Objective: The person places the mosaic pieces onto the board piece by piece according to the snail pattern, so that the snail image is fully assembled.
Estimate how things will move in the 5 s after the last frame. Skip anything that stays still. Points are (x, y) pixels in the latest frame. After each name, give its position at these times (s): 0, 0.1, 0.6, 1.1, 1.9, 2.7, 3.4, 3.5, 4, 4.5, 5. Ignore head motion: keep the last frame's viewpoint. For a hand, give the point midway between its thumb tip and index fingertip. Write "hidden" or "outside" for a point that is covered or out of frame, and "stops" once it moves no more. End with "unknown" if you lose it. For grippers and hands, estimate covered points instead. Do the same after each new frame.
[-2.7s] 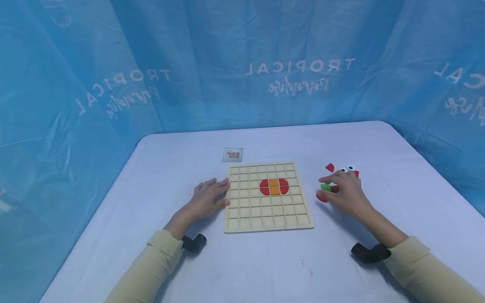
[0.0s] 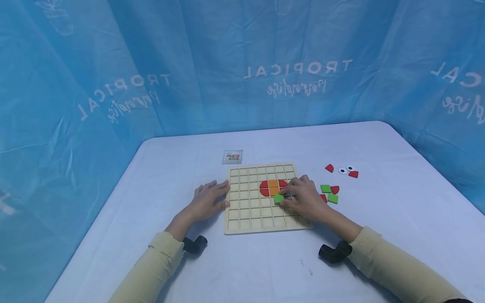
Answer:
red quarter-circle tile: (330, 168) (330, 168) (330, 168) (330, 168) (330, 168) (329, 167) (328, 168) (327, 168) (308, 181) (287, 197) (286, 199)
right hand: (274, 198) (273, 198) (270, 199) (270, 198) (313, 189) (325, 167) (323, 168) (322, 168) (302, 182) (281, 198) (279, 199)

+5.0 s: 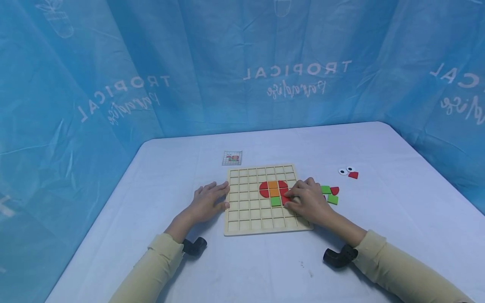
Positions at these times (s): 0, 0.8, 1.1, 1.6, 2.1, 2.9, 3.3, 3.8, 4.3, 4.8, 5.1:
green square tile: (333, 199) (333, 199) (333, 199) (333, 199) (333, 198) (323, 197) (296, 195) (268, 200) (265, 202) stops
right hand: (279, 200) (285, 198) (307, 195) (333, 201) (330, 200) (319, 198) (291, 196) (265, 200) (261, 202) (261, 201) (266, 200)

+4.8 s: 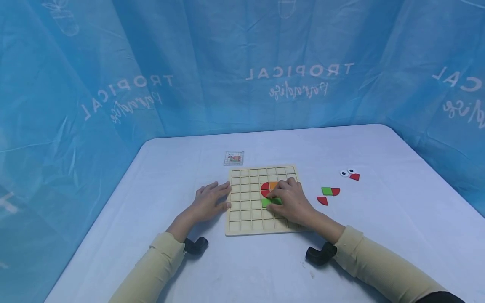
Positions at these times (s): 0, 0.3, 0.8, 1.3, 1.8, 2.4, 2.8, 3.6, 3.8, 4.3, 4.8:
red quarter-circle tile: (323, 200) (323, 200) (323, 200) (322, 200) (323, 200) (317, 200) (293, 199) (257, 203) stops
right hand: (262, 202) (267, 201) (298, 198) (314, 200) (319, 201) (313, 201) (289, 200) (253, 204) stops

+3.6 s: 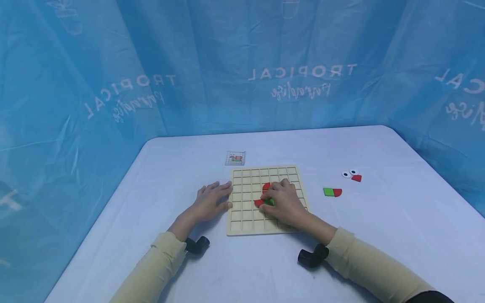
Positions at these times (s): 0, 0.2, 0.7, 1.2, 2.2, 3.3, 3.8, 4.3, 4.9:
green square tile: (329, 192) (329, 192) (329, 192) (329, 192) (329, 191) (323, 190) (288, 193) (261, 194) (257, 195)
right hand: (255, 204) (253, 204) (254, 204) (257, 203) (318, 190) (320, 191) (284, 192) (257, 193) (253, 194)

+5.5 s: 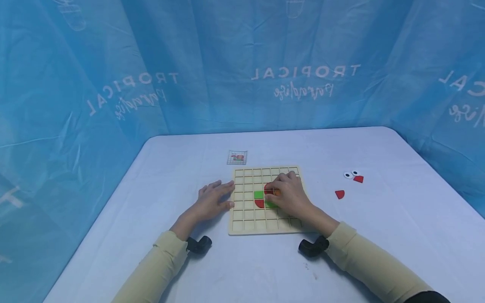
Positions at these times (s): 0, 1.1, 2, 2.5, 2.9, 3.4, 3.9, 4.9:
red quarter-circle tile: (339, 194) (340, 193) (339, 191) (316, 186) (279, 187) (260, 184) stops
right hand: (261, 192) (332, 192) (334, 192) (311, 188) (273, 186) (254, 184) (252, 185) (271, 180)

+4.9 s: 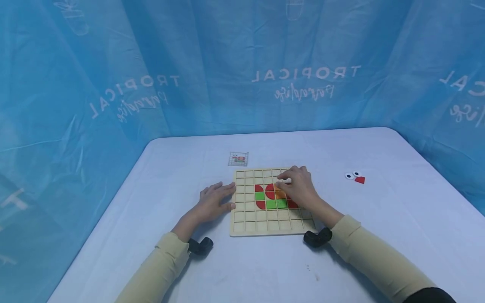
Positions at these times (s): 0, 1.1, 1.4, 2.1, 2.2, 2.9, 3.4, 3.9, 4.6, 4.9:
red quarter-circle tile: (360, 180) (361, 179) (360, 179) (359, 180) (357, 179) (297, 180) (264, 182) (252, 185) (251, 189) (251, 188)
right hand: (272, 181) (355, 178) (355, 179) (355, 179) (352, 179) (292, 181) (259, 182) (248, 185) stops

